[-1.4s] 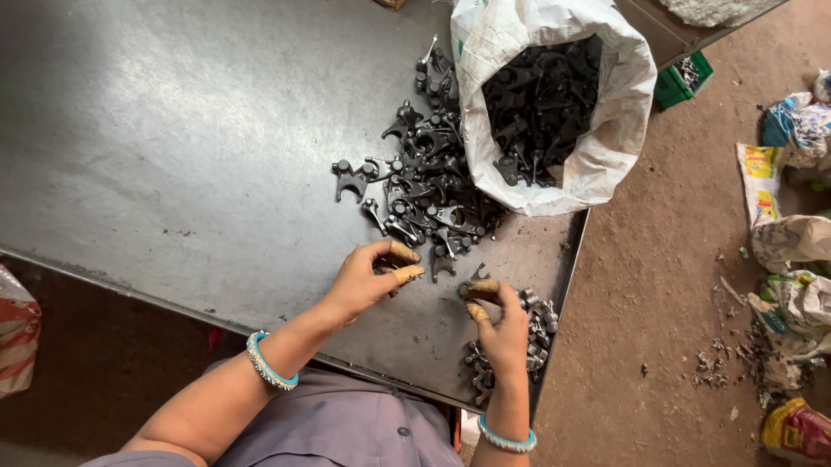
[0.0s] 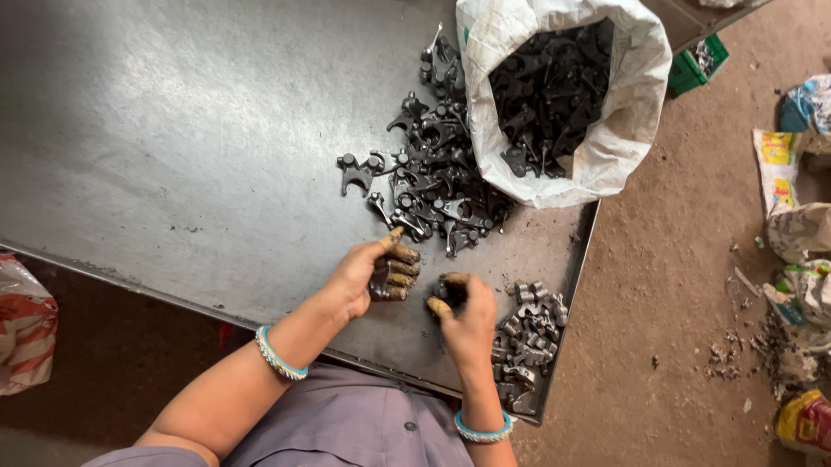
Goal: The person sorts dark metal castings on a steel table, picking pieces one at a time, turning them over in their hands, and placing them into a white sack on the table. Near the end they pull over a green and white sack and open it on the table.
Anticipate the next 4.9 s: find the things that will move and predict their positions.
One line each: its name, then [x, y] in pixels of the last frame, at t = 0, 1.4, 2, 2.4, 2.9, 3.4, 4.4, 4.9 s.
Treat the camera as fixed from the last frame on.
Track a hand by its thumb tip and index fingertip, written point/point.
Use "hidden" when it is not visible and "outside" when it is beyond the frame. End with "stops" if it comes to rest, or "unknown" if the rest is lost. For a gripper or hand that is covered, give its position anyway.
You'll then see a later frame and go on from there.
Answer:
handful of dark metal castings: [383, 278] [384, 266] [411, 294] [560, 103] hidden hidden hidden hidden
handful of dark metal castings: hidden hidden hidden hidden hidden hidden [411, 289] [387, 272]
dark forked metal casting: [353, 174] [353, 174] [353, 174] [353, 174] [356, 175] [395, 237] hidden hidden
left hand: [396, 229]/[413, 249] [385, 222]/[402, 227] [431, 267]/[433, 267] [550, 68]/[533, 53] [369, 214]/[363, 145] [413, 258]/[394, 224] [416, 257]/[428, 281] [392, 233]/[416, 243]
right hand: [428, 301]/[449, 278] [426, 254]/[447, 232] [437, 286]/[451, 272] [477, 236]/[498, 218] [460, 265]/[468, 255] [482, 275]/[476, 260] [456, 286]/[471, 267] [429, 282]/[450, 255]

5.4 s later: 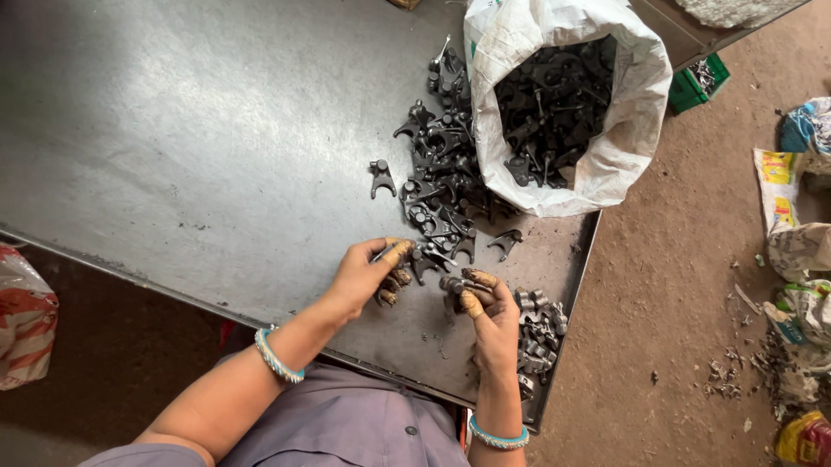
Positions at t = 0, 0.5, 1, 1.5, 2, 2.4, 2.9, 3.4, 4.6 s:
handful of dark metal castings: [388, 275] [382, 273] [390, 284] [376, 271] [397, 296] [367, 256] [403, 281] [506, 191] hidden
left hand: [407, 245]/[419, 242] [388, 228]/[410, 247] [398, 239]/[427, 259] [369, 224]/[395, 241] [394, 249]/[428, 266] [358, 213]/[390, 222] [405, 244]/[422, 250] [500, 142]/[521, 166] [437, 257]/[428, 238]
right hand: [460, 297]/[468, 277] [458, 280]/[455, 255] [464, 281]/[474, 277] [424, 280]/[439, 258] [442, 285]/[447, 268] [402, 275]/[415, 250] [438, 277]/[445, 264] [493, 260]/[500, 247] [481, 281]/[481, 269]

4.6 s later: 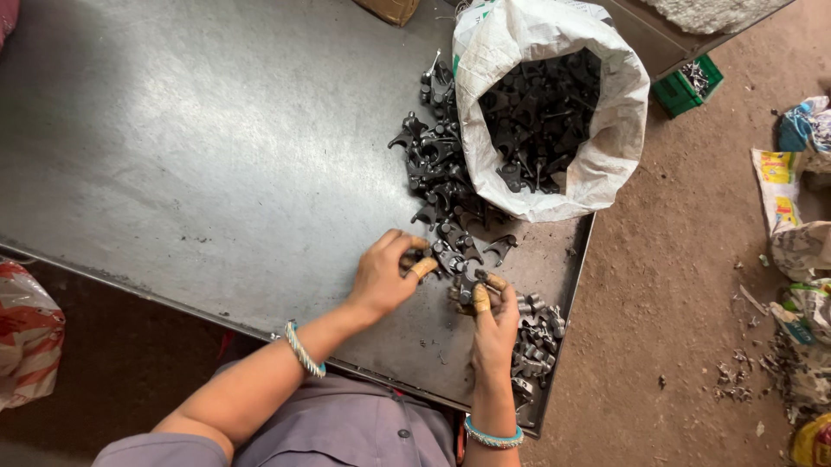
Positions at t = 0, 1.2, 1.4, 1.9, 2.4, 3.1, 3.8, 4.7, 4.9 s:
handful of dark metal castings: [414, 259] [393, 274] [399, 286] [388, 285] [374, 274] [396, 284] hidden hidden hidden
pile of dark metal castings: [440, 171] [440, 171] [440, 171] [440, 171] [440, 171] [440, 171] [440, 171] [439, 211] [439, 215]
left hand: [434, 264]/[425, 246] [393, 237]/[408, 250] [402, 248]/[432, 266] [404, 254]/[423, 252] [377, 239]/[394, 236] [390, 250]/[414, 255] [497, 109]/[482, 99] [425, 268]/[429, 219] [411, 279]/[412, 253]
right hand: [478, 287]/[479, 275] [449, 292]/[464, 279] [460, 294]/[459, 278] [467, 276]/[465, 261] [428, 280]/[442, 258] [468, 261]/[485, 243] [492, 207]/[511, 192] [492, 294]/[502, 283] [456, 333]/[474, 318]

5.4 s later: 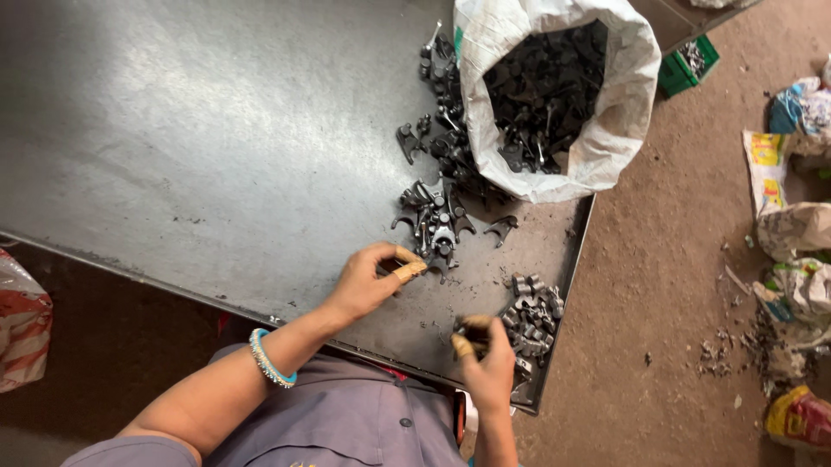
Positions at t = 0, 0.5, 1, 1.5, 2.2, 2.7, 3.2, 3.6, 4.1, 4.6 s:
handful of dark metal castings: [391, 267] [368, 258] [379, 263] [398, 285] [396, 282] [410, 288] [386, 273] [407, 286] [412, 281] [421, 285]
left hand: [423, 265]/[424, 260] [376, 217]/[396, 227] [391, 226]/[402, 230] [412, 244]/[427, 253] [400, 236]/[428, 257] [412, 246]/[437, 259] [406, 245]/[413, 237] [434, 260]/[442, 258] [440, 253]/[453, 249] [438, 243]/[451, 251]
right hand: [451, 334]/[464, 319] [432, 278]/[446, 251] [448, 296]/[451, 274] [484, 293]/[487, 268] [447, 277]/[463, 263] [463, 266]/[453, 259] [428, 245]/[451, 224] [475, 276]/[489, 264] [469, 293]/[482, 269] [493, 282]/[495, 263]

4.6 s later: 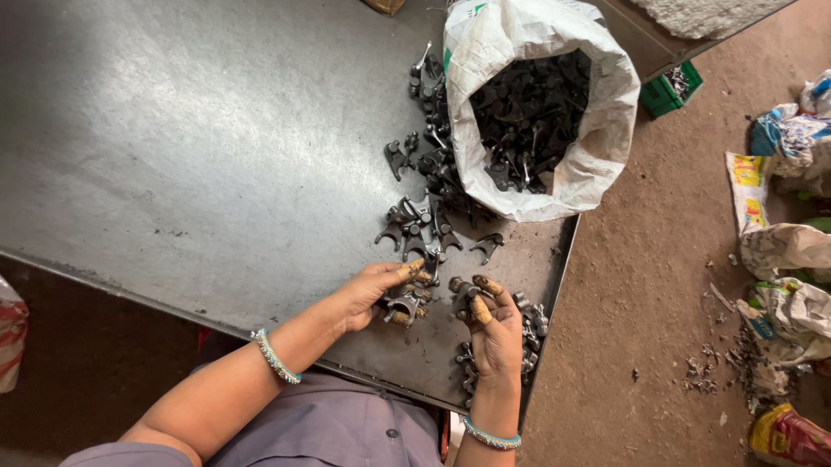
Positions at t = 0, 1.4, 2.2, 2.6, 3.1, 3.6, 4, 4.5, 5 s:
handful of dark metal castings: [404, 302] [413, 297] [408, 301] [428, 282] hidden hidden hidden hidden hidden
dark forked metal casting: [466, 297] [463, 294] [442, 295] [490, 310] [685, 418] [602, 370] [598, 325] hidden hidden
pile of dark metal castings: [427, 195] [427, 195] [427, 195] [427, 195] [427, 195] [427, 195] [425, 182] [428, 176] [420, 226]
left hand: [422, 261]/[435, 268] [427, 257]/[447, 269] [426, 259]/[442, 241] [439, 245]/[454, 244] [512, 160]/[503, 146] [382, 139]/[381, 107] [441, 128]/[437, 26] [449, 110]/[452, 74] [420, 203]/[434, 166]
right hand: [477, 300]/[480, 281] [460, 287]/[464, 275] [440, 309]/[465, 286] [482, 318]/[507, 306] [687, 399]/[691, 412] [608, 346]/[616, 348] [599, 305]/[608, 304] [464, 245]/[507, 226] [440, 261]/[468, 221]

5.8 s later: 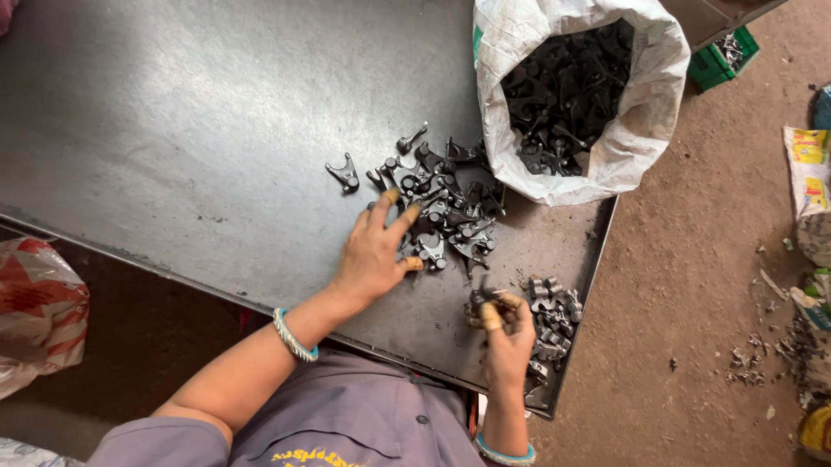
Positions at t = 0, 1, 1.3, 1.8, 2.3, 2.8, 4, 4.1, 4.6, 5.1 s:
handful of dark metal castings: hidden [405, 277] [385, 263] [409, 272] [400, 245] [422, 272] [415, 264] [399, 255] [383, 248] [395, 268]
left hand: [422, 266]/[416, 207] [408, 231]/[432, 259] [385, 222]/[402, 234] [410, 222]/[437, 240] [417, 210]/[432, 214] [427, 232]/[454, 242] [415, 228]/[437, 233] [399, 222]/[421, 225] [379, 219]/[401, 219] [398, 241]/[413, 239]
right hand: [487, 303]/[493, 296] [452, 272]/[458, 254] [435, 282]/[434, 257] [459, 240]/[461, 215] [453, 189]/[455, 168] [491, 262]/[492, 244] [464, 256]/[474, 238] [453, 257]/[464, 230] [429, 296]/[441, 266] [453, 297]/[462, 276]

